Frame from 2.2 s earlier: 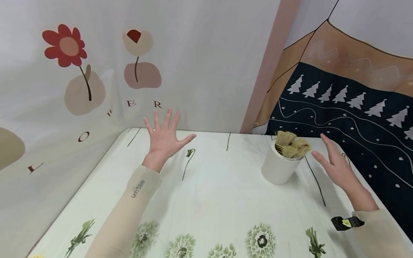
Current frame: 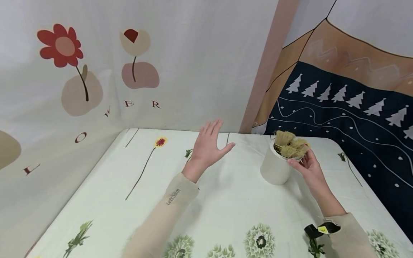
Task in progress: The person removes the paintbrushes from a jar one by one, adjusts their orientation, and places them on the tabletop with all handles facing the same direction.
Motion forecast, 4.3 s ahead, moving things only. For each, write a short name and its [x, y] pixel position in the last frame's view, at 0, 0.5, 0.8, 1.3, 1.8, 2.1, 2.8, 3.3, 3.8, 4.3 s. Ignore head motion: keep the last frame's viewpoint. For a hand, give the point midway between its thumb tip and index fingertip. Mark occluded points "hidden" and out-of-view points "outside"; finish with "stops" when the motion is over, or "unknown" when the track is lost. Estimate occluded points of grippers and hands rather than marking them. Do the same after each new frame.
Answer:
narrow orange-handled paintbrush: hidden hidden hidden hidden [287, 152] [287, 152] [286, 149] [277, 135] [252, 131] [232, 142]
left hand: [222, 131] [237, 134] [245, 136] [258, 139] [277, 148] [280, 150] [277, 142] [263, 123] [237, 119] [218, 126]

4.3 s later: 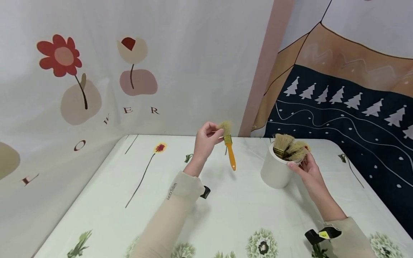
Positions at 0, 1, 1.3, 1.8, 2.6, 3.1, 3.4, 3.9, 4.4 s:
narrow orange-handled paintbrush: [229, 145] [226, 165] [226, 168] [228, 174] [226, 164] stops
left hand: [216, 130] [217, 146] [217, 150] [219, 156] [239, 137] [261, 136] [271, 140] [275, 146] [270, 133]

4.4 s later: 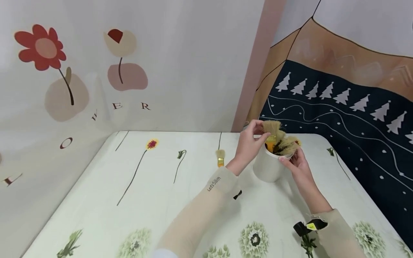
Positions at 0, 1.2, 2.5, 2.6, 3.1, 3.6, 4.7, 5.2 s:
wide orange-handled paintbrush: [272, 136] [258, 124] [214, 139] [213, 142] [209, 153] [210, 164] [211, 167] [210, 168]
left hand: [263, 129] [242, 108] [201, 121] [200, 123] [198, 135] [201, 147] [202, 155] [200, 156]

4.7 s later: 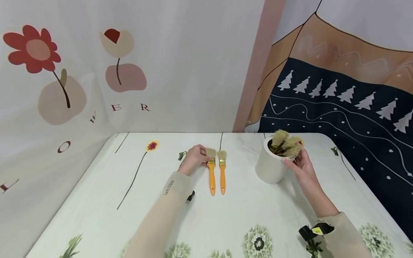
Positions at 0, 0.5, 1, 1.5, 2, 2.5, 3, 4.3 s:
left hand: [203, 156] [201, 157] [200, 145] [212, 138] [244, 133] [260, 132] [266, 137] [265, 140]

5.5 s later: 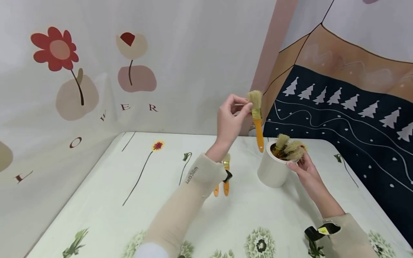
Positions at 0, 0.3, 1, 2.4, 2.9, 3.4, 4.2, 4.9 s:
narrow orange-handled paintbrush: [257, 122] [236, 125] [206, 147] [208, 172] [207, 178] [210, 181] stops
left hand: [245, 104] [224, 107] [193, 129] [195, 149] [193, 153] [194, 156] [192, 156] [199, 146]

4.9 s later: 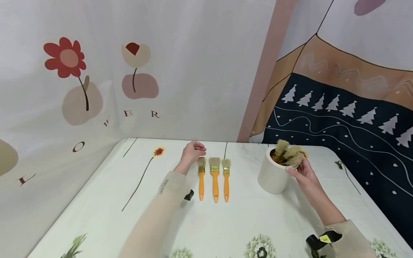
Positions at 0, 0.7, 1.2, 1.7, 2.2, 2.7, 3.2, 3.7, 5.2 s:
left hand: [199, 150] [218, 144] [236, 142] [257, 142] [278, 147] [287, 154] [286, 156] [286, 150] [282, 156]

